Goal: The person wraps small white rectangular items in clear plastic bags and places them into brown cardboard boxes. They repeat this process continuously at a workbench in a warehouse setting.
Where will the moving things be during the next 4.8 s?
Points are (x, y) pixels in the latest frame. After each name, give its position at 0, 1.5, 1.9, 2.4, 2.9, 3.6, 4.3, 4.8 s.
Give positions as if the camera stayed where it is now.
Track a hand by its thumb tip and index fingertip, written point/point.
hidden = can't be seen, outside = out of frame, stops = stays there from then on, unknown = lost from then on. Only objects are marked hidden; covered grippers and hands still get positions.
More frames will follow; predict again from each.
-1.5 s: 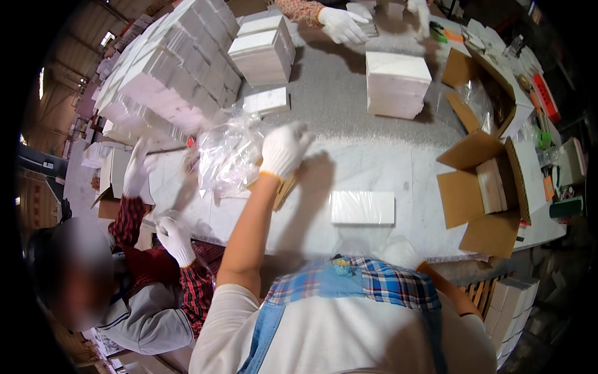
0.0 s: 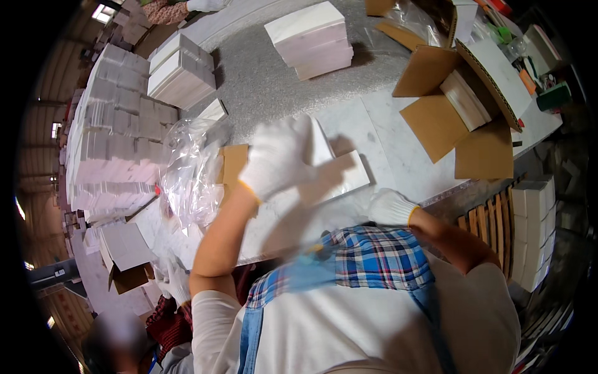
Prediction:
white marble tile: (316, 143) (327, 179) stops
clear plastic wrapping sheet: (348, 211) (330, 137) (334, 138) (328, 145) (330, 148) (332, 148) (329, 148) (329, 153)
clear plastic wrapping sheet: hidden (223, 268) (223, 268) (218, 243) (180, 187) (183, 180) (195, 165) hidden
left hand: (314, 164)/(293, 135) (255, 215)/(238, 214) (228, 244)/(201, 262) (197, 232)/(200, 232) (144, 183)/(142, 182) (158, 157)/(158, 161) (207, 130)/(202, 130) (217, 132)/(212, 108)
right hand: (375, 214)/(377, 212) (353, 131)/(349, 128) (358, 131)/(354, 128) (352, 138)/(348, 137) (352, 143)/(350, 141) (353, 141)/(351, 141) (351, 143)/(350, 146) (352, 144)/(350, 147)

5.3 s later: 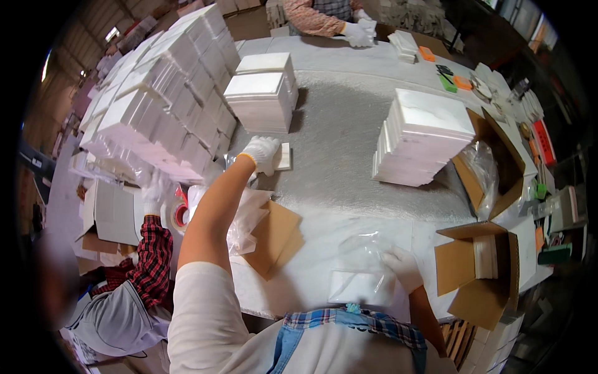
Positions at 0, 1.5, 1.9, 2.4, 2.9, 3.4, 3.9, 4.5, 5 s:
stack of white tiles in plastic: (359, 288) (359, 288) (359, 288) (362, 283) (367, 279) stops
white marble tile: (279, 157) (384, 290) (365, 288) (364, 285) (372, 281) stops
clear plastic wrapping sheet: (364, 252) (361, 238) (379, 250) (367, 287) (379, 283) (377, 283) (378, 285) (378, 286) (379, 281)
left hand: (269, 172)/(273, 146) (375, 295)/(381, 261) (361, 251)/(357, 225) (335, 316)/(340, 307) (358, 302)/(365, 271) (350, 283)/(356, 270) (353, 283)/(358, 272) (360, 300)/(370, 269) (360, 302)/(370, 271)
right hand: (384, 257)/(380, 255) (394, 229)/(389, 225) (407, 256)/(401, 253) (390, 312)/(390, 307) (386, 309)/(386, 304) (388, 309)/(385, 305) (395, 306)/(391, 304) (389, 302)/(391, 290) (404, 292)/(407, 281)

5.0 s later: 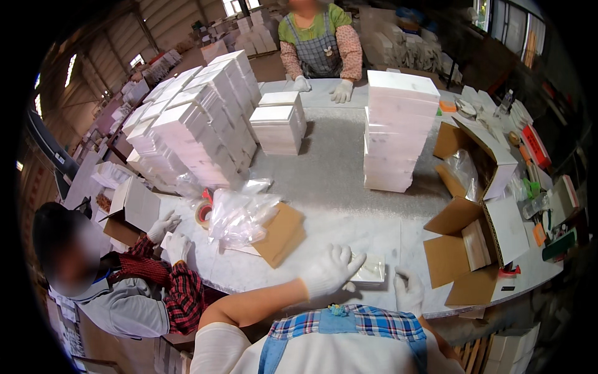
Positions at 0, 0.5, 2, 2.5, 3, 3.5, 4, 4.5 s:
clear plastic wrapping sheet: (370, 267) (357, 264) (354, 276) (362, 272) (360, 276) (358, 275) (360, 273) hidden
left hand: (353, 286)/(360, 254) (342, 257)/(326, 241) (341, 286)/(321, 261) (348, 292)/(338, 248) (352, 293)/(337, 252) (338, 292)/(345, 243) (350, 290)/(356, 250) (336, 294)/(329, 259)
right hand: (396, 281)/(398, 270) (380, 267)/(395, 249) (364, 288)/(378, 255) (375, 296)/(390, 252) (357, 307)/(377, 267) (364, 304)/(375, 262) (360, 292)/(366, 249) (316, 287)/(311, 265)

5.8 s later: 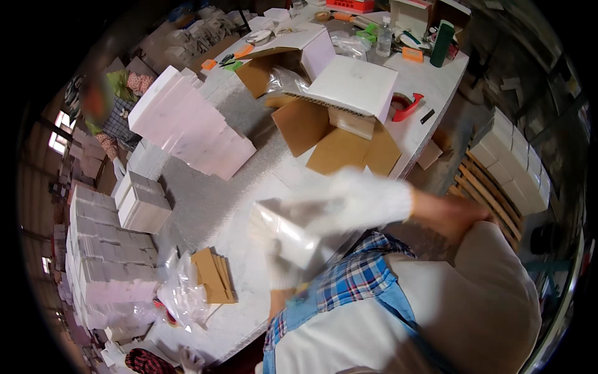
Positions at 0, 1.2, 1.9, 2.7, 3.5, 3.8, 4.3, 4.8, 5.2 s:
stack of white tiles in plastic: (288, 234) (338, 146) (337, 142) hidden hidden hidden (334, 134) (346, 137) (346, 137)
white and brown cardboard box: (344, 112) (345, 106) (345, 108) (348, 108) (312, 162) (307, 170) (333, 147) (358, 112) (353, 120)
clear plastic wrapping sheet: (288, 234) (335, 152) (335, 145) hidden hidden hidden (330, 141) hidden hidden
left hand: (276, 244)/(283, 219) (324, 141)/(323, 136) (332, 140)/(336, 131) (336, 102)/(345, 100) (305, 153)/(315, 150) (301, 158)/(312, 159) (328, 133)/(334, 143) (387, 153)/(362, 152) (373, 187)/(349, 175)
right hand: (312, 231)/(289, 199) (365, 75)/(355, 63) (366, 74)/(355, 65) (362, 79)/(352, 87) (334, 150)/(320, 145) (330, 123)/(314, 144) (345, 110)/(340, 108) (423, 67)/(410, 62) (392, 136)/(365, 122)

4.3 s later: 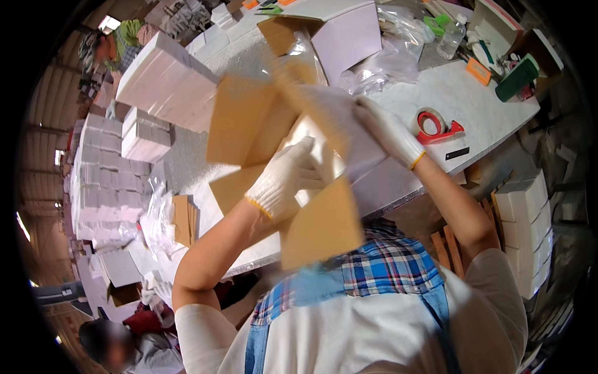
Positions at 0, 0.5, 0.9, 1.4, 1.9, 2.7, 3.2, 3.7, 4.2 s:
stack of white tiles in plastic: (313, 150) (317, 164) (317, 164) (317, 164) (317, 164) hidden hidden hidden hidden
white and brown cardboard box: (313, 159) (349, 136) (341, 144) (345, 133) (347, 144) (364, 141) (335, 158) stops
clear plastic wrapping sheet: hidden hidden hidden hidden hidden hidden hidden (160, 223) (154, 211)
left hand: (312, 142)/(321, 151) (365, 197)/(343, 179) (337, 220)/(320, 195) (353, 202)/(350, 200) (333, 218)/(329, 187) (352, 247)/(351, 238) (182, 219)/(177, 222) (161, 205)/(154, 212) (146, 205)/(147, 209)
right hand: (355, 114)/(356, 105) (476, 109)/(464, 91) (387, 176)/(360, 147) (392, 164)/(391, 154) (395, 188)/(375, 175) (416, 203)/(410, 175) (281, 245)/(271, 232) (264, 247)/(256, 238) (269, 234)/(266, 223)

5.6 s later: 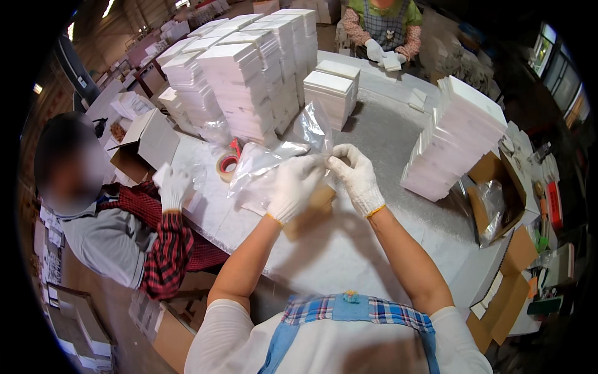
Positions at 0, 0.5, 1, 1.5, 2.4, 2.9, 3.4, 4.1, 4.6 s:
clear plastic wrapping sheet: (315, 133) (330, 145) (326, 153) (324, 155) (330, 204) (367, 263) (385, 267) (382, 257) (381, 263)
clear plastic wrapping sheet: hidden hidden hidden hidden (279, 154) (269, 144) (264, 115) (274, 126) (274, 126)
left hand: (325, 173)/(321, 162) (322, 180)/(318, 181) (330, 183)/(328, 183) (324, 177)/(321, 177) (250, 109)/(253, 110) (282, 114)/(280, 108) (302, 84)/(295, 77) (407, 294)/(411, 277) (340, 214)/(329, 200)
right hand: (328, 160)/(328, 156) (321, 174)/(324, 173) (337, 167)/(332, 176) (332, 177)/(326, 178) (424, 242)/(419, 238) (427, 329)/(432, 323) (430, 307)/(429, 305) (421, 295)/(418, 291) (418, 305)/(414, 302)

